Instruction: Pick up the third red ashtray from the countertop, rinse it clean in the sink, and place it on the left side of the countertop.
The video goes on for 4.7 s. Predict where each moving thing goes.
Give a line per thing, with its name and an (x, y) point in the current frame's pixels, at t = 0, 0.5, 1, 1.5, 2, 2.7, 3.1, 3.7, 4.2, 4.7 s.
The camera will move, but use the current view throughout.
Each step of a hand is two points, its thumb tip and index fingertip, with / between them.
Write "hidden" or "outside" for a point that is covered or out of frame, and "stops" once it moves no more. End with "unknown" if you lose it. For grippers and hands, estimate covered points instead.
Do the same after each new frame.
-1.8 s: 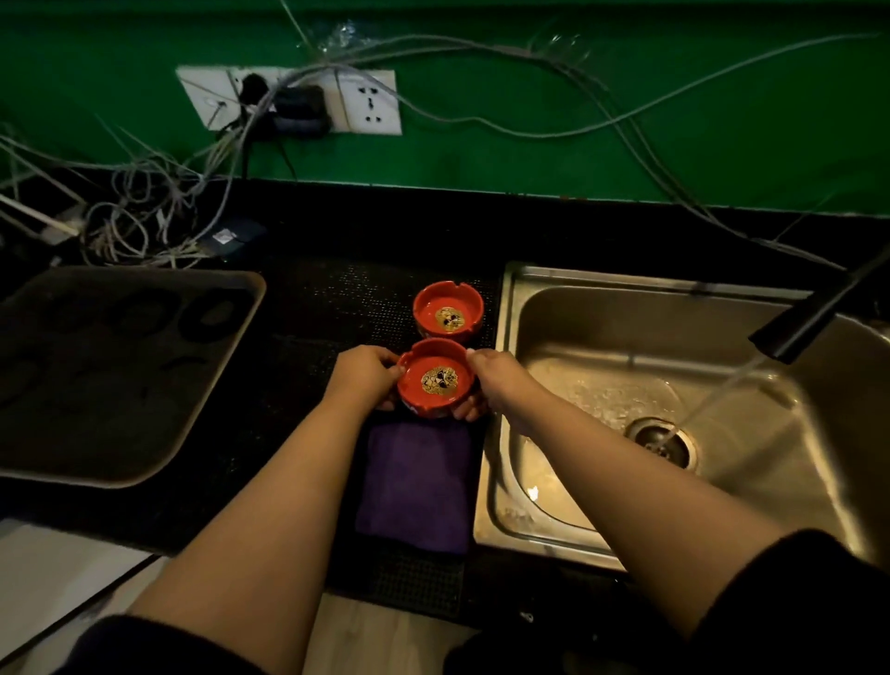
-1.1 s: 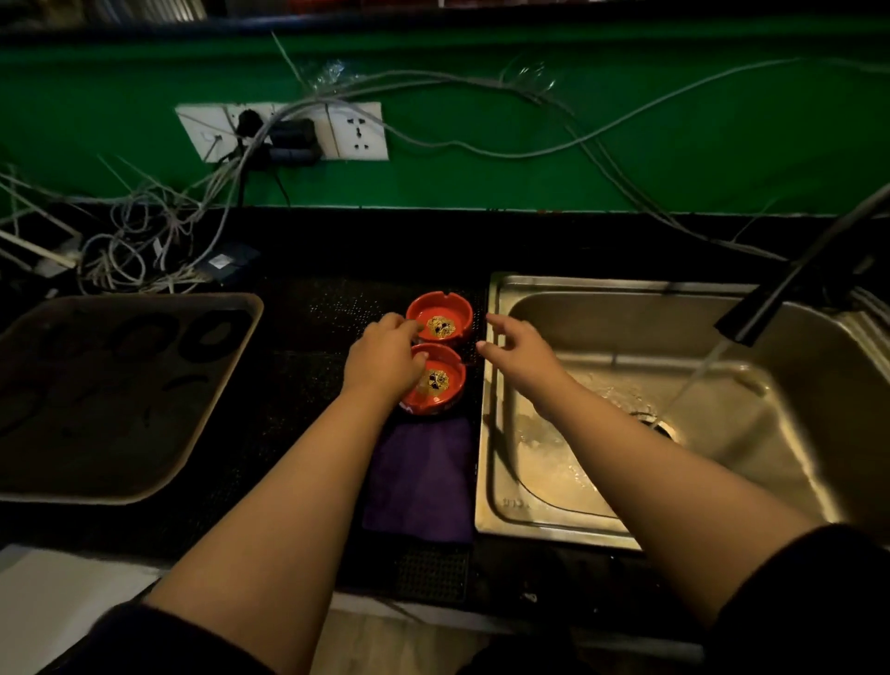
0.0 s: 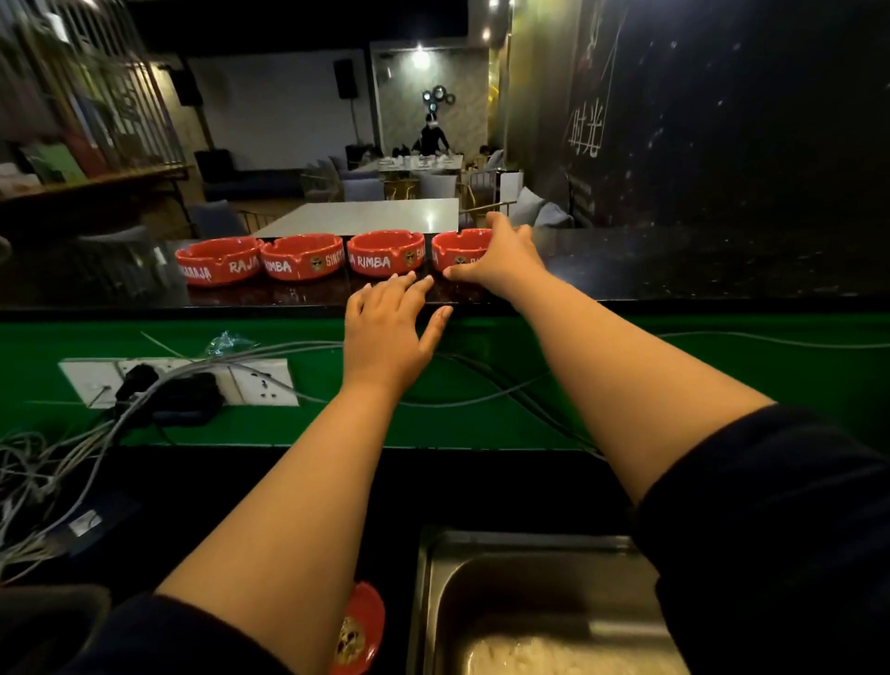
red ashtray: (462, 250) (464, 253) (509, 291) (599, 646) outside outside outside outside outside outside
left hand: (442, 307)/(425, 278) (440, 307)/(423, 279) (420, 310)/(421, 284) (518, 552)/(530, 540) outside outside outside outside outside outside
right hand: (441, 270)/(490, 217) (439, 260)/(501, 221) (473, 308)/(559, 235) (533, 671)/(642, 530) outside outside outside outside outside outside

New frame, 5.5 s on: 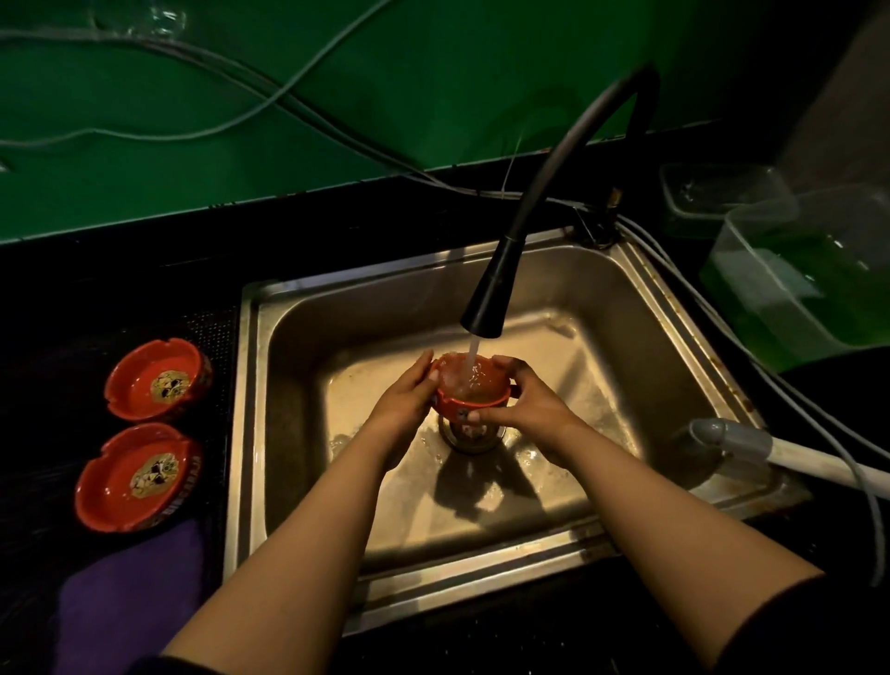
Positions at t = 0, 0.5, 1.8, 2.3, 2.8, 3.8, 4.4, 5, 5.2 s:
red ashtray: (470, 387) (477, 383) (482, 390) (468, 390) (448, 384) (467, 403) (457, 414) (385, 456) (354, 445)
left hand: (436, 371)/(431, 351) (460, 364)/(456, 344) (467, 392)/(468, 344) (453, 370)/(440, 334) (417, 363)/(420, 356) (437, 379)/(433, 372) (424, 388)/(432, 389) (344, 439)/(353, 430) (305, 418)/(321, 417)
right hand: (467, 421)/(488, 361) (493, 373)/(484, 383) (502, 380)/(501, 381) (492, 380)/(492, 378) (444, 416)/(465, 349) (468, 437)/(481, 385) (481, 382)/(470, 405) (417, 433)/(414, 440) (380, 441)/(385, 429)

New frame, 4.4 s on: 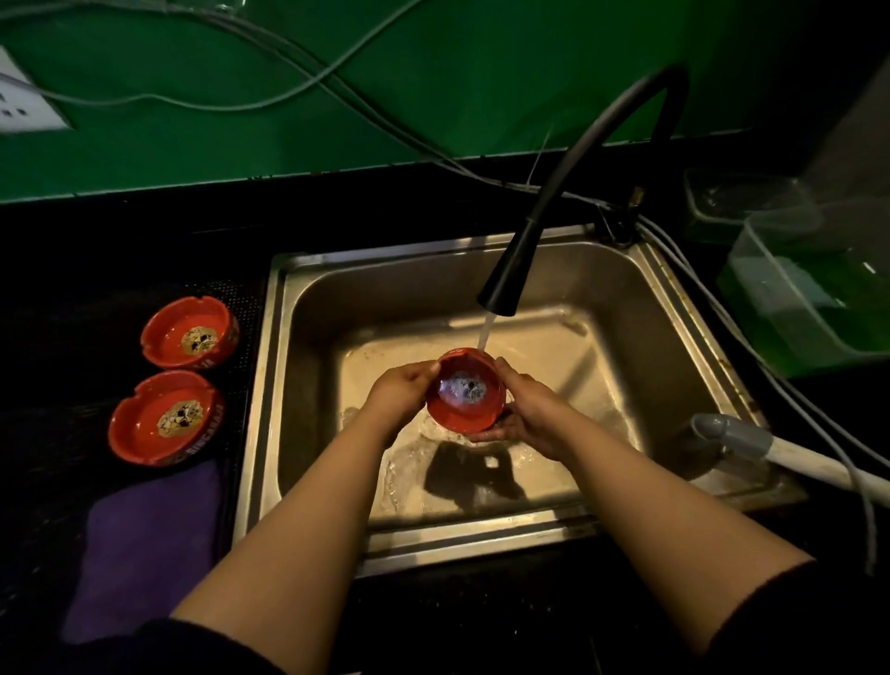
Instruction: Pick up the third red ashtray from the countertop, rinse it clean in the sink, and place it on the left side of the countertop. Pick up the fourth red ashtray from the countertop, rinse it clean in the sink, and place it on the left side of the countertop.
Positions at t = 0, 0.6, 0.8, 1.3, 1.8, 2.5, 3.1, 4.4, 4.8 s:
red ashtray: (466, 391) (393, 423) (365, 407) (262, 343) (68, 321) (77, 356) (85, 355) stops
left hand: (437, 363)/(444, 366) (358, 401)/(366, 396) (323, 376)/(338, 379) (207, 326)/(225, 311) (7, 325)/(17, 321) (28, 372)/(25, 367) outside outside outside
right hand: (491, 361)/(479, 384) (427, 402)/(424, 410) (392, 404)/(398, 393) (297, 330)/(299, 322) (110, 300)/(116, 289) (106, 340)/(115, 327) (65, 126)/(35, 59) outside outside

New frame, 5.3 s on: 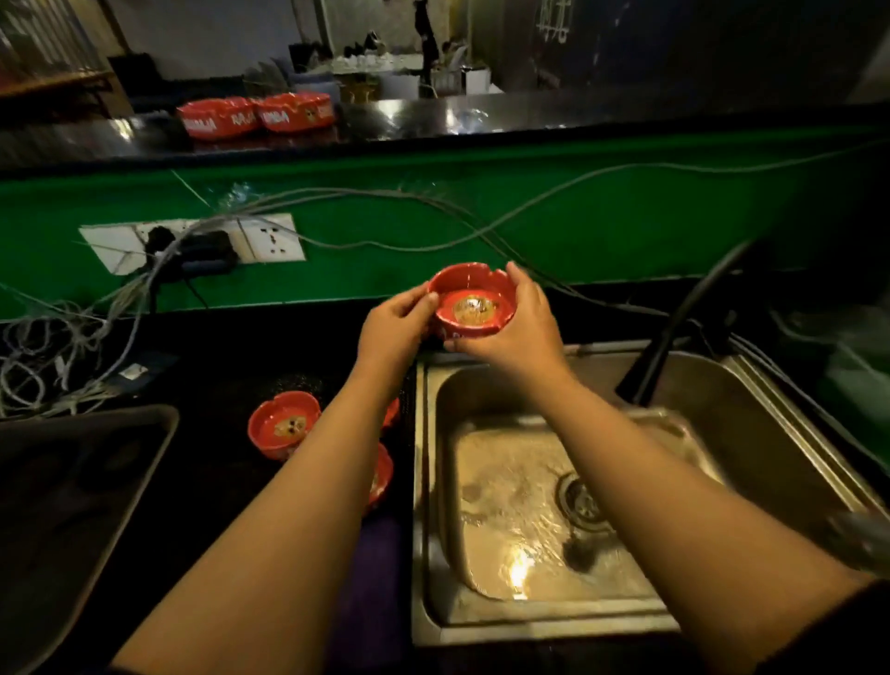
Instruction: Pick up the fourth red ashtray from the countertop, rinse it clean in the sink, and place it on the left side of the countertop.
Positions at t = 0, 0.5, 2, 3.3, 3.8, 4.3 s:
red ashtray: (473, 299) (587, 457) (618, 450) (594, 461) stops
left hand: (439, 297)/(435, 289) (554, 450)/(553, 428) (605, 490)/(583, 409) (572, 461)/(574, 435) stops
right hand: (444, 341)/(510, 265) (559, 497)/(612, 431) (602, 490)/(628, 426) (592, 494)/(594, 440) (609, 502)/(585, 461) (605, 506)/(586, 456)

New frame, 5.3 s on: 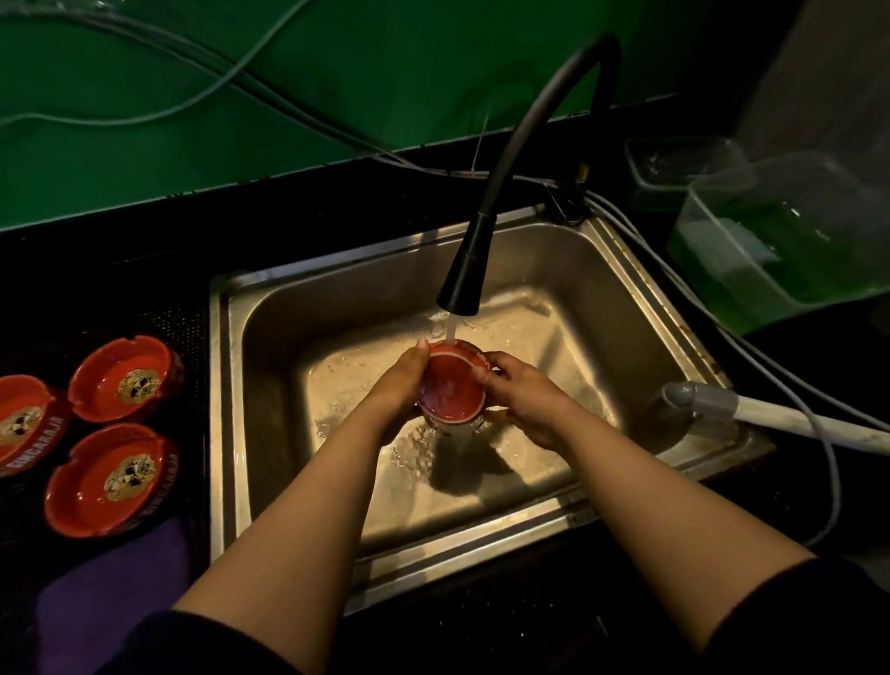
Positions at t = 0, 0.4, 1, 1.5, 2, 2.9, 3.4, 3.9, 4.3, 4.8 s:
red ashtray: (452, 381) (460, 369) (464, 371) (442, 363) (452, 355) (440, 365) (451, 369) (377, 432) (274, 473) outside
left hand: (425, 336)/(445, 349) (467, 389)/(461, 337) (455, 384)/(454, 338) (425, 329)/(433, 345) (430, 345)/(433, 318) (441, 399)/(411, 325) (447, 417)/(429, 338) (373, 431)/(347, 404) (233, 439)/(228, 457) outside
right hand: (470, 368)/(468, 359) (485, 352)/(471, 358) (485, 348)/(466, 361) (427, 385)/(438, 358) (440, 402)/(474, 332) (449, 407)/(463, 327) (453, 420)/(469, 339) (390, 445)/(407, 418) (285, 424)/(301, 427) outside/(2, 438)

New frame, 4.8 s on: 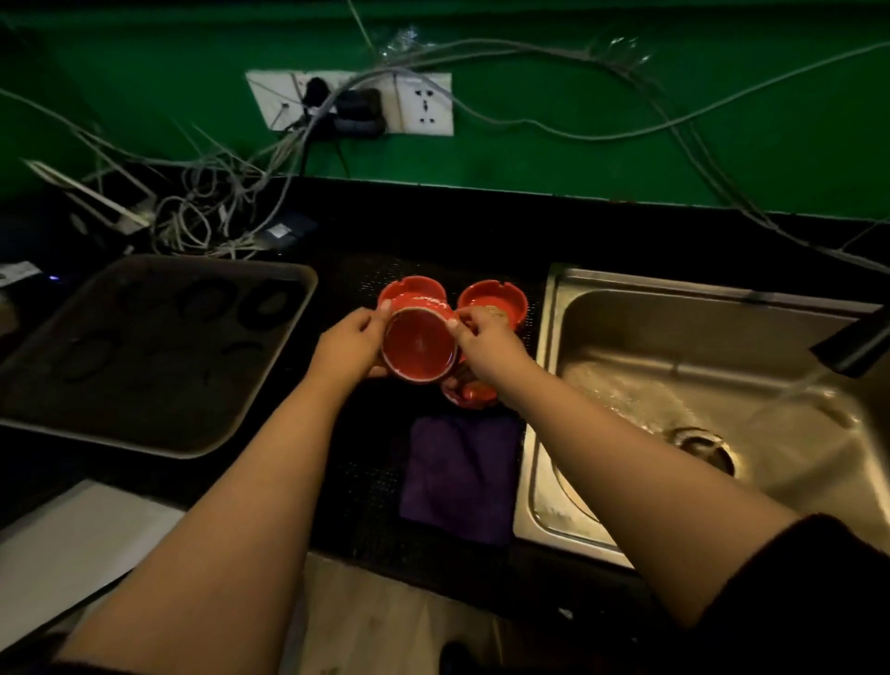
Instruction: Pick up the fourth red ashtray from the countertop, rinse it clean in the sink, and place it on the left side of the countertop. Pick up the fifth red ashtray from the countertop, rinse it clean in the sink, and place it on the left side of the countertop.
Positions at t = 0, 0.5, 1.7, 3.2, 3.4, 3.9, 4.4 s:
red ashtray: (419, 341) (379, 351) (389, 360) stops
red ashtray: hidden hidden outside outside outside (649, 180) (763, 392)
left hand: (389, 304)/(391, 323) (359, 349)/(351, 344) (429, 101)/(433, 56) outside outside (580, 176)/(596, 179) (700, 376)/(698, 362)
right hand: (445, 319)/(449, 312) (401, 382)/(397, 364) (483, 95)/(489, 30) outside outside (595, 230)/(695, 151) (700, 424)/(794, 364)

